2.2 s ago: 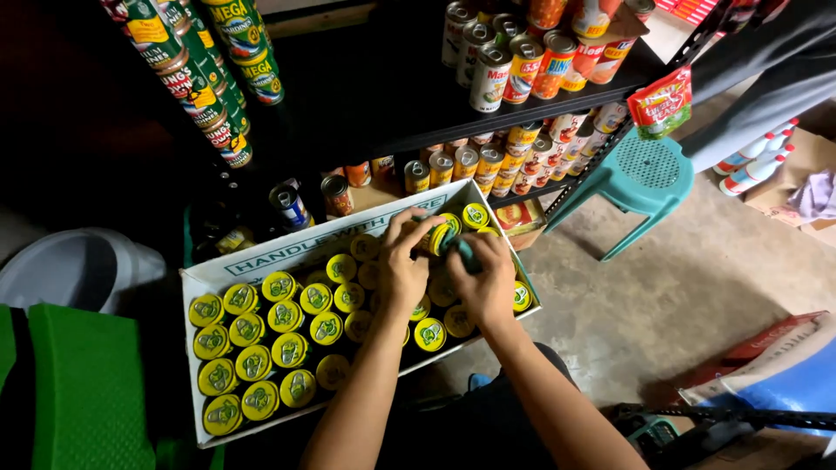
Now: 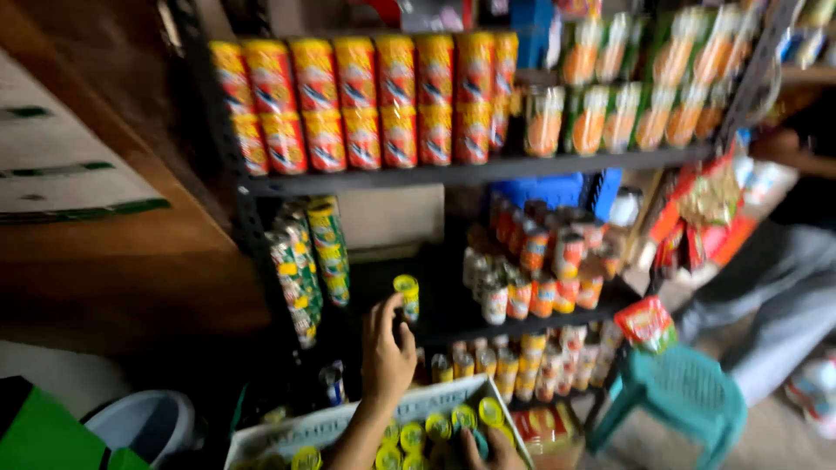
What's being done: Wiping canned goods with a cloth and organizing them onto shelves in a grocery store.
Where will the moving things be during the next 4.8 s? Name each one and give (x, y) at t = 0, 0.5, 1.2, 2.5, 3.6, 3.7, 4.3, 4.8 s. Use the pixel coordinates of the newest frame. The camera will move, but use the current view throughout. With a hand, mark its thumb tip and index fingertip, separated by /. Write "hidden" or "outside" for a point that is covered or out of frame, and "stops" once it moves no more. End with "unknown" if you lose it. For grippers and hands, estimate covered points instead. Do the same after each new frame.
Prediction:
green sardine can with yellow lid: hidden hidden hidden hidden (455, 363) (445, 354) (406, 394) (411, 391)
teal cloth: (475, 445) (472, 410) (467, 407) (472, 402) (472, 399) (472, 399) (469, 404) (407, 405)
green sardine can with yellow lid: hidden hidden hidden (492, 371) (489, 371) (485, 368) (456, 377) hidden
left hand: (405, 324)/(403, 295) (464, 363)/(454, 383) (489, 384)/(469, 388) (454, 377)/(451, 381) (446, 357)/(445, 359) (435, 344)/(438, 351) (382, 361)/(408, 369) (394, 372)/(416, 369)
right hand: (465, 438)/(475, 432) (461, 400)/(471, 407) (460, 397)/(469, 403) (469, 389)/(476, 396) (481, 385)/(486, 393) (479, 385)/(483, 396) (478, 385)/(480, 389) (401, 415)/(413, 404)

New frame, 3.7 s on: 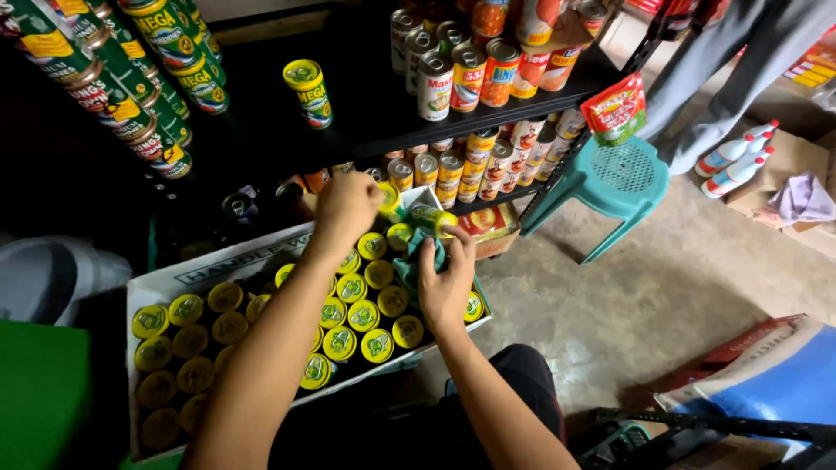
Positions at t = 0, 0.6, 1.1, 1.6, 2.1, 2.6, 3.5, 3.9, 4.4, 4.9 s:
green sardine can with yellow lid: (385, 201) (341, 254) (346, 249) (356, 245) (362, 261) (360, 258) (367, 271) (364, 266) (339, 253) (358, 253)
teal cloth: (419, 256) (416, 260) (338, 275) (326, 270) (343, 268) (356, 264) (375, 264) (368, 274) (369, 291) (387, 281)
green sardine can with yellow lid: (434, 219) (399, 232) hidden hidden hidden hidden hidden hidden hidden hidden
left hand: (371, 190)/(376, 198) (303, 219)/(339, 226) (321, 232)/(351, 222) (335, 243)/(361, 242) (346, 250)/(364, 257) (340, 235)/(374, 247) (350, 241)/(378, 252) (355, 236)/(370, 253) (315, 236)/(351, 235) (346, 243)/(380, 241)
right hand: (427, 240)/(432, 252) (426, 240)/(429, 243) (333, 287)/(346, 273) (325, 288)/(342, 284) (335, 273)/(352, 268) (340, 261)/(364, 264) (366, 258)/(384, 261) (361, 262)/(380, 266) (356, 285)/(365, 270) (382, 272)/(391, 264)

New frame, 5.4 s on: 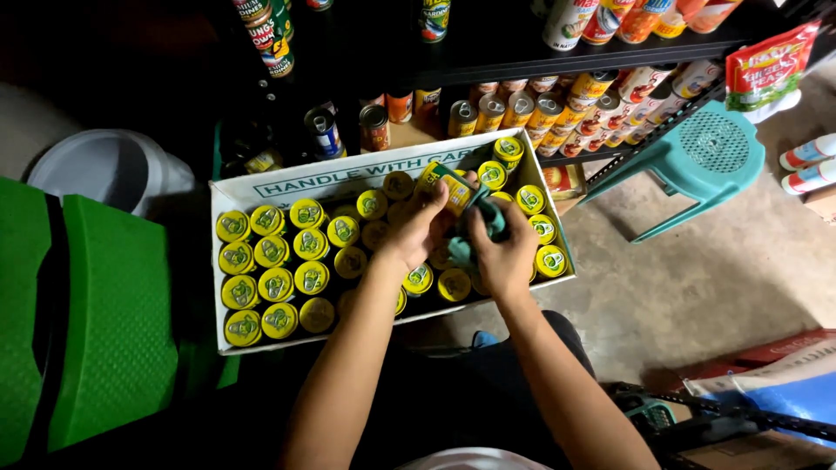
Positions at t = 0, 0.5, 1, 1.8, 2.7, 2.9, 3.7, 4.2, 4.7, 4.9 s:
green sardine can with yellow lid: (447, 189) (433, 185) (447, 195) (451, 200) (449, 188) (450, 184) (458, 185) (479, 180) (485, 4) outside
teal cloth: (475, 226) (491, 232) (468, 213) (463, 219) (495, 231) (502, 238) (515, 256) stops
left hand: (447, 182)/(461, 182) (462, 198)/(437, 158) (465, 205)/(466, 175) (469, 207)/(464, 179) (470, 205)/(453, 165) (475, 199)/(440, 162) (483, 207)/(438, 168) (495, 214)/(463, 174) (467, 72)/outside (450, 55)/outside
right hand: (470, 214)/(480, 205) (495, 202)/(498, 203) (462, 207)/(469, 198) (455, 217)/(475, 213) (487, 207)/(505, 201) (507, 198)/(519, 192) (475, 208)/(474, 179) (466, 197)/(473, 170) (468, 45)/outside outside

